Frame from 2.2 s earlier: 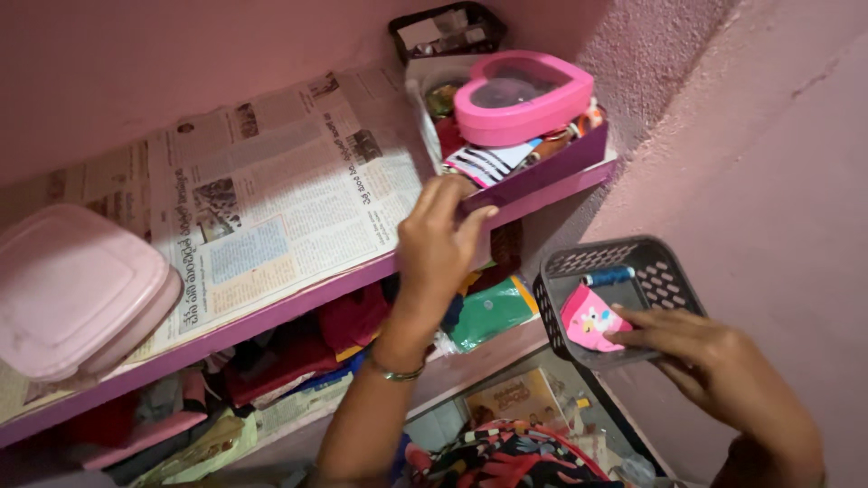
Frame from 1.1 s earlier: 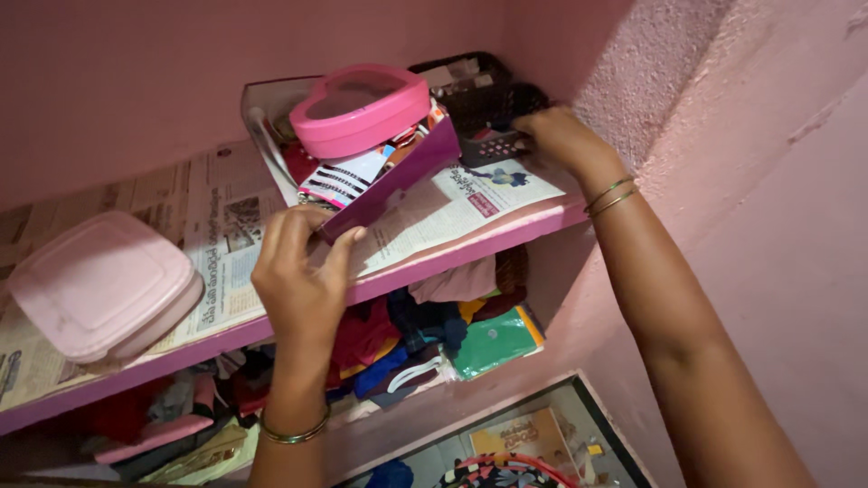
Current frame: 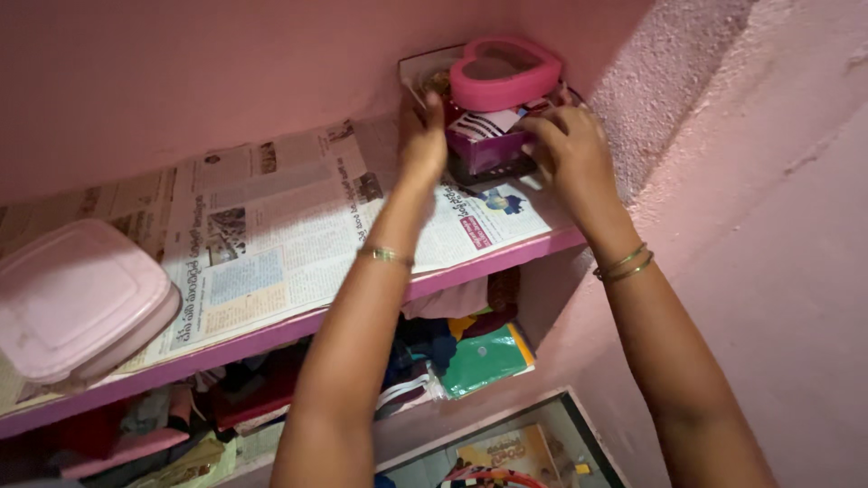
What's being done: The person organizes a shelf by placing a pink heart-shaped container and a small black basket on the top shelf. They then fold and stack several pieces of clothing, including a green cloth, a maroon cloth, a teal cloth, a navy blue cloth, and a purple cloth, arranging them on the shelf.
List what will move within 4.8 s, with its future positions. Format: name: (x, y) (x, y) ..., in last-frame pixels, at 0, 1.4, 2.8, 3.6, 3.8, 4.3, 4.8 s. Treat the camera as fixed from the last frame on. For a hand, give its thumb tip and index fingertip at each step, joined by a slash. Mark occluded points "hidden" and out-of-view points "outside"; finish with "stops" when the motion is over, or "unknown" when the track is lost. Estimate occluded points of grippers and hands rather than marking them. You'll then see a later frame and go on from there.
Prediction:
purple open box of accessories: (488, 119) (501, 123) (557, 104) stops
pink heart-shaped container: (505, 72) (553, 64) stops
pale pink lidded box: (81, 300) (81, 300) (176, 267) (591, 178) (588, 176) (582, 178) (549, 199)
left hand: (436, 101)/(413, 87) (402, 88)/(423, 78) (171, 307)/(128, 295) (500, 152)/(503, 151) (502, 165)/(487, 168) (518, 188)/(478, 169) (426, 267)/(413, 225)
right hand: (529, 154)/(522, 126) (526, 189)/(524, 163) (228, 307)/(241, 243) (589, 238)/(574, 199) (579, 234)/(564, 201) (571, 238)/(574, 200) (584, 239)/(590, 210)

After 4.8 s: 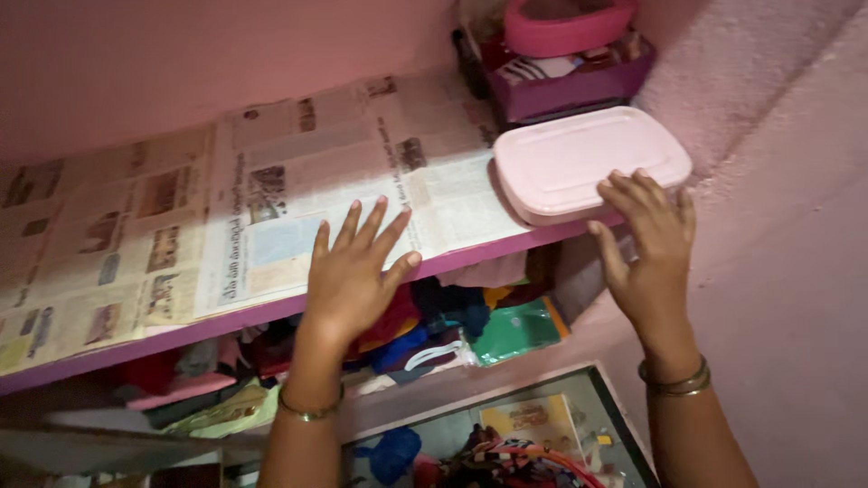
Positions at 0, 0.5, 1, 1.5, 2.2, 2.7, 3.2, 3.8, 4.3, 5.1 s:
pink heart-shaped container: (570, 22) (570, 22) hidden hidden hidden (497, 50) (504, 41) (531, 137) (545, 124) (591, 139)
left hand: (417, 254)/(404, 206) (325, 322)/(347, 332) outside outside (315, 407)/(313, 409) (396, 223)/(373, 218) (386, 213)/(364, 213) (383, 214)/(364, 216) (382, 214)/(360, 214) (445, 65)/(446, 80)
right hand: (592, 224)/(600, 191) (571, 256)/(575, 262) (444, 337)/(453, 335) (306, 451)/(307, 447) (454, 288)/(449, 264) (529, 78)/(513, 40) (546, 72)/(534, 37) (513, 189)/(499, 141) (525, 159)/(516, 139) (663, 118)/(675, 78)

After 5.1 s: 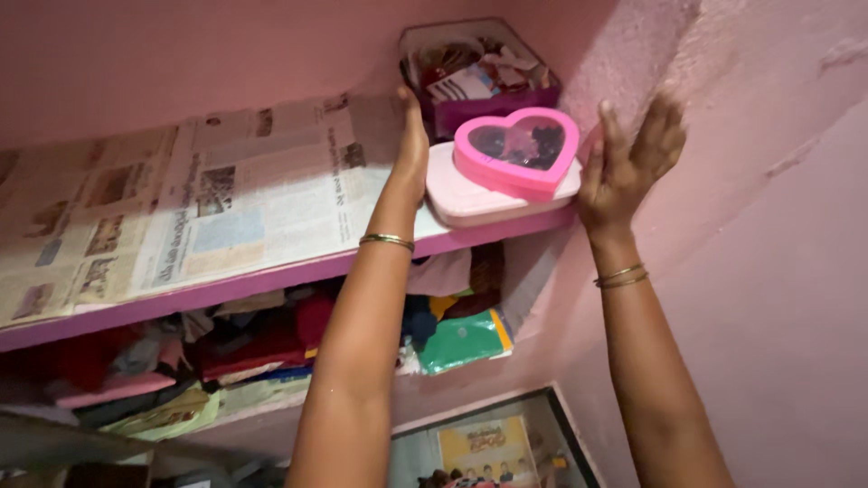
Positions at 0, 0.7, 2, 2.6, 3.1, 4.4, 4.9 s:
left hand: (400, 90)/(410, 102) (375, 59)/(407, 71) (383, 94)/(399, 106) (289, 381)/(292, 375) outside unknown
right hand: (596, 139)/(604, 103) (586, 148)/(587, 122) (588, 153)/(584, 135) (511, 279)/(501, 269) outside unknown

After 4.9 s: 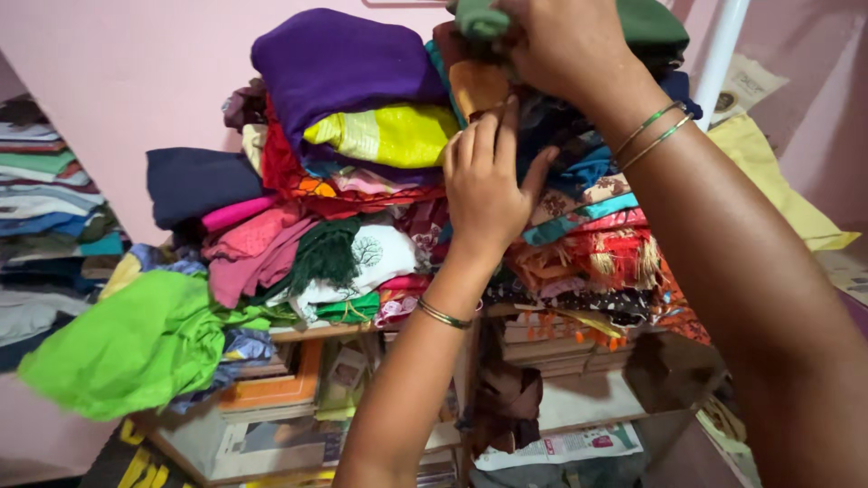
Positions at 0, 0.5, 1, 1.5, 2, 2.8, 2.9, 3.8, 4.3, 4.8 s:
dark green folded cloth: (597, 27) (593, 41) (829, 332) outside outside outside outside outside outside outside
left hand: (550, 151)/(508, 102) (588, 166)/(557, 121) (834, 390)/(853, 366) outside outside outside outside outside outside outside
right hand: (512, 45)/(517, 17) (655, 13)/(662, 11) outside unknown

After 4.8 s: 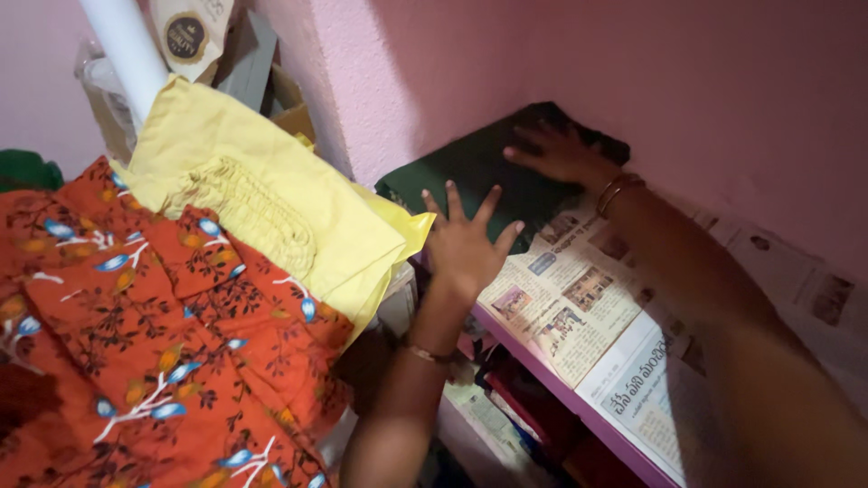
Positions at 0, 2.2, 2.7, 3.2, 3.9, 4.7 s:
dark green folded cloth: (499, 174) hidden outside stops

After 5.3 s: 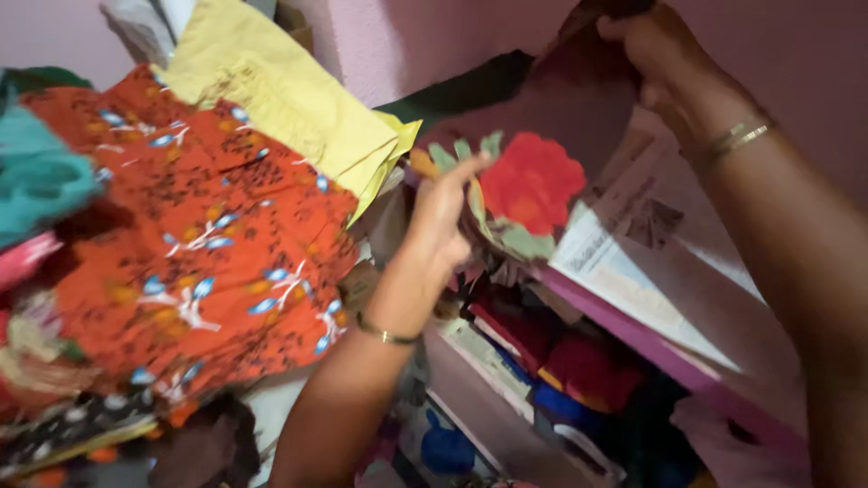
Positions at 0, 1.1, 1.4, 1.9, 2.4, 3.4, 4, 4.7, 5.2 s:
maroon floral cloth: (549, 142) (495, 131) (466, 139) (477, 130) (464, 99) (483, 102) (471, 101) (474, 101) (466, 107)
left hand: (483, 157)/(495, 156) (434, 143)/(432, 138) (466, 197)/(470, 180) (446, 174)/(444, 165) (429, 164)/(431, 159) (512, 131)/(474, 94) (504, 121)/(453, 91) (528, 125)/(504, 81) (518, 120)/(493, 84)
right hand: (607, 19)/(595, 16) (532, 62)/(535, 52) (533, 116)/(540, 101) (531, 89)/(534, 76) (549, 73)/(562, 62) (517, 69)/(529, 52) (492, 55)/(499, 53) (558, 79)/(524, 49) (552, 81)/(523, 52)

